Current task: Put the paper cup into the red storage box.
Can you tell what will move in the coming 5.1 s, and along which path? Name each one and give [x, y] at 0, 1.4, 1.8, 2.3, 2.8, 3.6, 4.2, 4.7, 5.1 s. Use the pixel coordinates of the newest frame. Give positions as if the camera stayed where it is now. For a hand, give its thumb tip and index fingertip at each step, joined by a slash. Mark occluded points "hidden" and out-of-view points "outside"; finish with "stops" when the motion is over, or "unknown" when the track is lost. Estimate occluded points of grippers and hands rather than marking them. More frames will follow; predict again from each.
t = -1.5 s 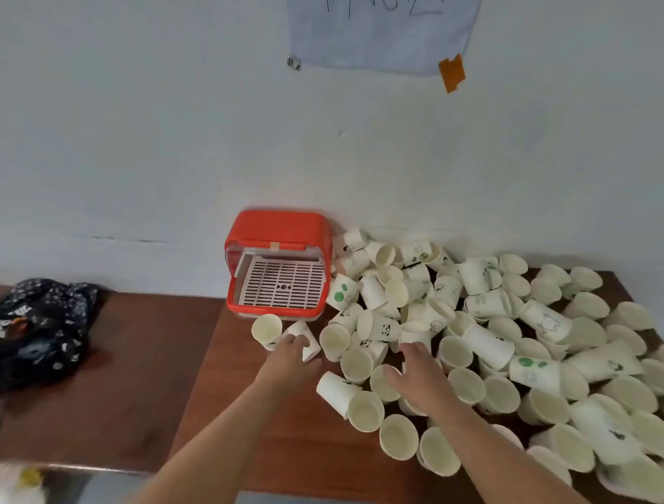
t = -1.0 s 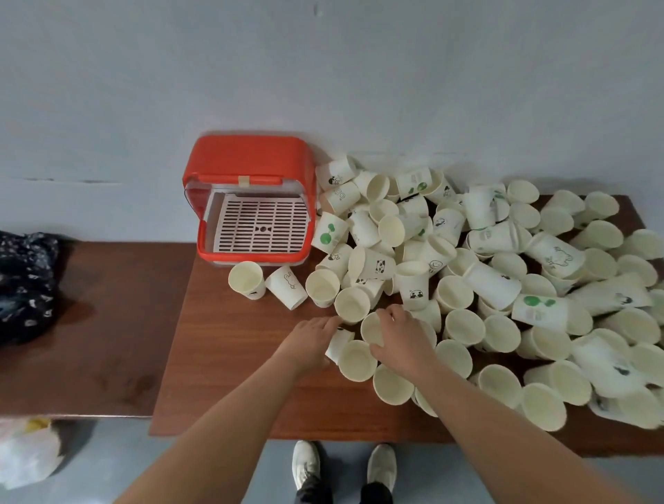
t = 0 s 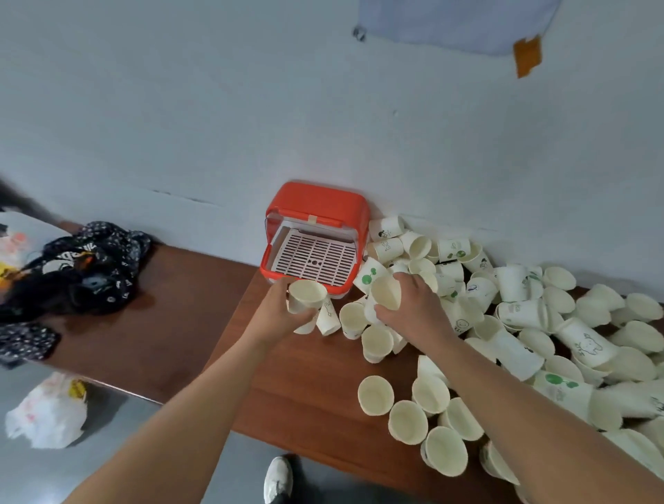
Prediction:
white paper cup: [306, 296] [278, 255] [273, 252] hidden hidden hidden hidden hidden hidden
white paper cup: [385, 293] [298, 240] [283, 234] [278, 253] [276, 253] [276, 253] hidden hidden hidden
white paper cup: [304, 322] [304, 322] [304, 322] [304, 322] [304, 322] [275, 279] [278, 252] [267, 245] hidden
white paper cup with HI print: [328, 317] [328, 317] [328, 317] [328, 317] [328, 317] [307, 309] [299, 257] [289, 248] [280, 237]
left hand: [320, 311]/[304, 280] [281, 273]/[279, 248] [273, 254]/[277, 244] [273, 266]/[279, 248] [276, 287]/[278, 271] [275, 286]/[274, 260] [282, 263]/[277, 237] [263, 231]/[270, 228] [272, 235]/[276, 221]
right hand: [375, 306]/[395, 276] [294, 248]/[313, 234] [279, 242]/[296, 225] [276, 266]/[286, 243] [307, 290]/[319, 275] [302, 317]/[318, 300] [292, 259]/[311, 247] [282, 252]/[298, 238] [271, 237]/[288, 231]

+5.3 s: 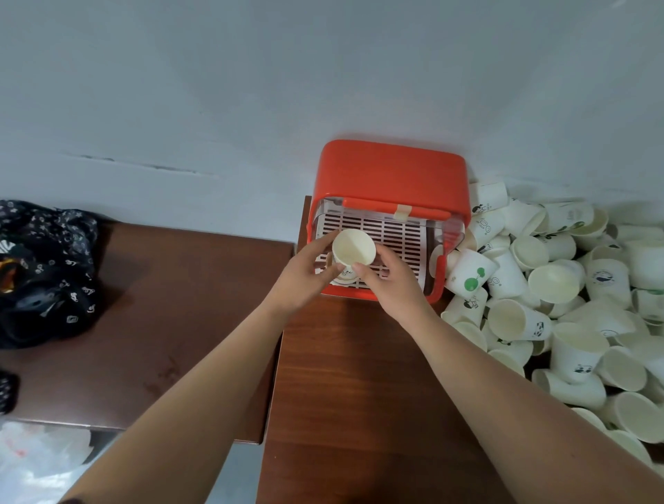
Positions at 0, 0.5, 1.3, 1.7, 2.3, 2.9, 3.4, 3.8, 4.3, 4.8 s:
white paper cup with HI print: [354, 253] [346, 265] [352, 268] [352, 268] hidden hidden hidden hidden hidden hidden
white paper cup: [469, 335] [469, 335] [469, 335] [467, 342] [363, 275] [343, 263] hidden hidden hidden hidden
white paper cup: [505, 363] [505, 363] [505, 363] [500, 366] [461, 290] [399, 254] [342, 263] stops
left hand: [348, 263]/[341, 232] [334, 276]/[331, 248] [473, 379]/[447, 321] [472, 367]/[454, 321] [381, 296]/[347, 250] [351, 288]/[336, 245] [326, 254]/[323, 242] [329, 280]/[324, 254] [443, 391]/[432, 371] [532, 494]/[528, 421]
right hand: [353, 263]/[362, 241] [351, 275]/[362, 246] [508, 406]/[520, 358] [493, 387]/[513, 354] [453, 312]/[478, 264] [394, 269]/[419, 235] [336, 282]/[348, 238] [347, 287]/[366, 244] [550, 409]/[561, 370] outside/[587, 469]

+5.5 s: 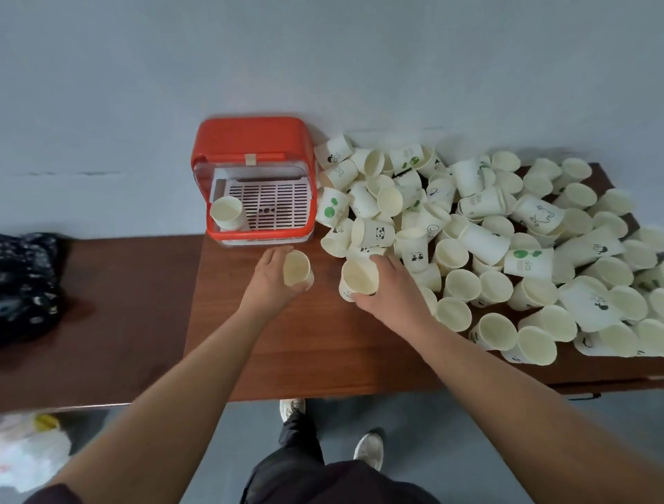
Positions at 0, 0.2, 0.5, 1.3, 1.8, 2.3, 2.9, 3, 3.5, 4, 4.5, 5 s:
white paper cup: [298, 270] [232, 230] [193, 194] [217, 208] hidden hidden hidden hidden hidden hidden hidden hidden
white paper cup: [359, 279] [309, 234] [260, 195] [227, 188] [226, 208] [228, 210] [228, 210] [228, 210] [228, 210] [228, 210] hidden hidden
white paper cup: [424, 301] [424, 301] [424, 301] [424, 301] [424, 301] [424, 301] [424, 301] [425, 301] [422, 308] [286, 239] [207, 188] [217, 207]
white paper cup: [445, 349] [445, 349] [445, 349] [445, 349] [445, 349] [445, 349] [445, 349] [445, 349] [437, 349] [371, 252] [266, 186] [229, 183]
left hand: [310, 283]/[292, 249] [246, 241]/[220, 208] [207, 203]/[180, 176] [209, 199]/[211, 196] [213, 213]/[216, 197] [244, 237]/[246, 230] [415, 324]/[407, 284] [424, 325]/[410, 283] [422, 323]/[411, 287] [296, 249]/[275, 221] [219, 198]/[195, 171] [213, 207]/[212, 193]
right hand: [351, 295]/[370, 258] [302, 252]/[323, 213] [253, 212]/[274, 175] [223, 197]/[239, 174] [219, 223]/[227, 191] [308, 239]/[321, 217] [445, 359]/[477, 344] [433, 370]/[471, 357] [427, 359]/[456, 344] [360, 261]/[388, 233] [253, 194]/[275, 167] [221, 191]/[235, 165]

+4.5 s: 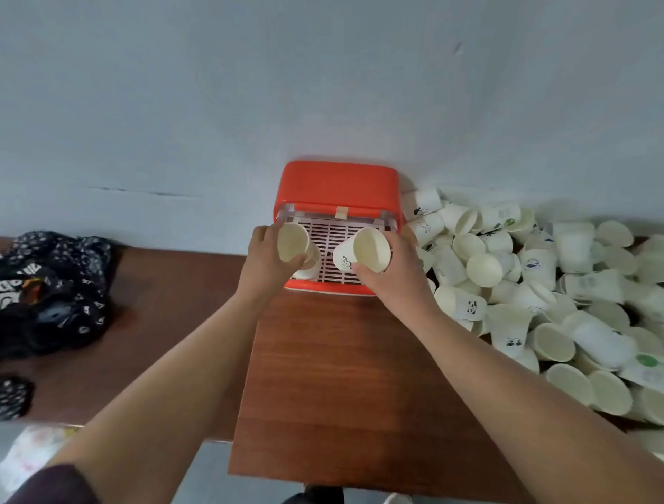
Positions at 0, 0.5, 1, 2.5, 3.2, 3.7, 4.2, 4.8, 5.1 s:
white paper cup: [363, 251] [316, 238] [296, 255] [309, 256] [309, 256] hidden hidden hidden hidden
paper cup with green dots: [423, 259] [423, 259] [423, 259] [428, 265] [289, 240] [301, 252] hidden hidden hidden
paper cup with panda print: [460, 303] [460, 303] [460, 303] [474, 294] [383, 246] [341, 233] [300, 251] stops
left hand: [306, 256]/[282, 221] [292, 257]/[289, 239] [285, 257]/[285, 235] [438, 279]/[419, 247] [308, 252]/[277, 225] [314, 266]/[292, 230] [289, 251]/[289, 239] [301, 298]/[299, 297] [375, 318]/[373, 311]
right hand: [353, 264]/[377, 233] [312, 251]/[328, 221] [290, 267]/[303, 231] [477, 302]/[485, 267] [382, 261]/[395, 224] [335, 247]/[354, 217] [293, 267]/[306, 230] [355, 285]/[359, 261] [437, 327]/[447, 304]

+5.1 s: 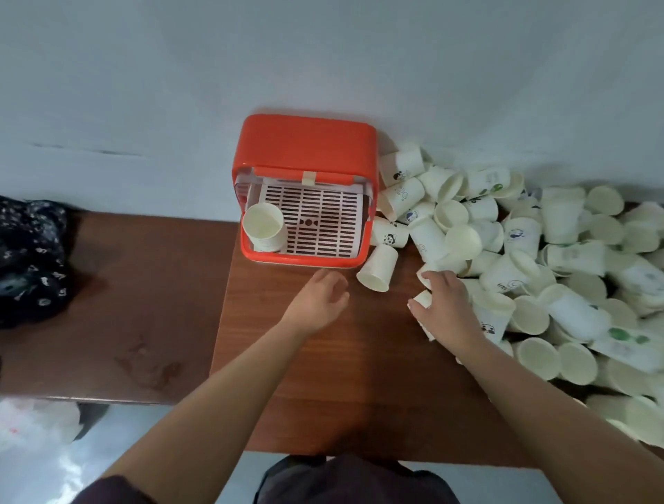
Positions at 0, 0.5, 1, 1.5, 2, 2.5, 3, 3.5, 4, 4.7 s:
white paper cup: [378, 268] [378, 266] [360, 271] [243, 215] [270, 222] hidden hidden hidden hidden hidden
paper cup with two pandas: [423, 312] [416, 311] [416, 292] [347, 250] [312, 217] [258, 214] [273, 220] [272, 189] [277, 193] [277, 193]
left hand: [346, 295]/[345, 287] [394, 283]/[360, 280] [365, 275]/[340, 254] [253, 219]/[221, 192] [275, 237]/[253, 199] [244, 249]/[245, 222] [264, 240]/[255, 214] [262, 216]/[263, 185] [280, 233]/[283, 225] [404, 242]/[429, 217]
right hand: [411, 303]/[423, 278] [418, 331]/[429, 309] [413, 311]/[428, 280] [344, 266]/[361, 230] [312, 228]/[337, 199] [246, 230]/[258, 192] [273, 241]/[282, 211] [277, 202]/[280, 190] [316, 237]/[318, 222] [458, 251]/[471, 234]

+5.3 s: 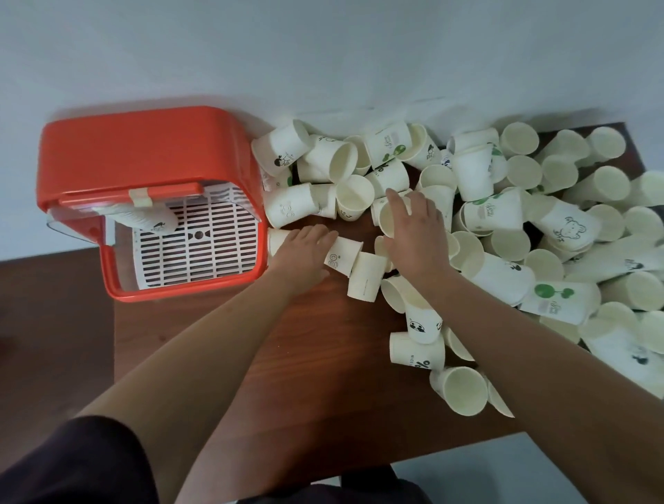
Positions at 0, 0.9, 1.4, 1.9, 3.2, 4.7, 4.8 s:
white paper cup with line drawing: [342, 255] [304, 247] [197, 297] [140, 268] hidden hidden hidden
white paper cup: [394, 216] [384, 242] [239, 281] [217, 262] [166, 264] [160, 266] [160, 266]
paper cup with panda print: [278, 242] [278, 242] [278, 242] [278, 242] [278, 242] [247, 281] [227, 277]
white paper cup with faint print: [290, 205] [290, 205] [290, 205] [290, 205] [290, 205] [289, 224] [289, 221]
left hand: [328, 269]/[334, 230] [312, 263]/[288, 216] [193, 301]/[165, 260] [148, 282]/[110, 244] [160, 276]/[159, 247] [229, 276]/[221, 259] [215, 279]/[201, 256]
right hand: [387, 240]/[395, 193] [373, 258]/[409, 208] [230, 298]/[246, 234] [218, 274]/[226, 212] [183, 283]/[182, 232] [282, 246]/[294, 226] [285, 238]/[295, 209]

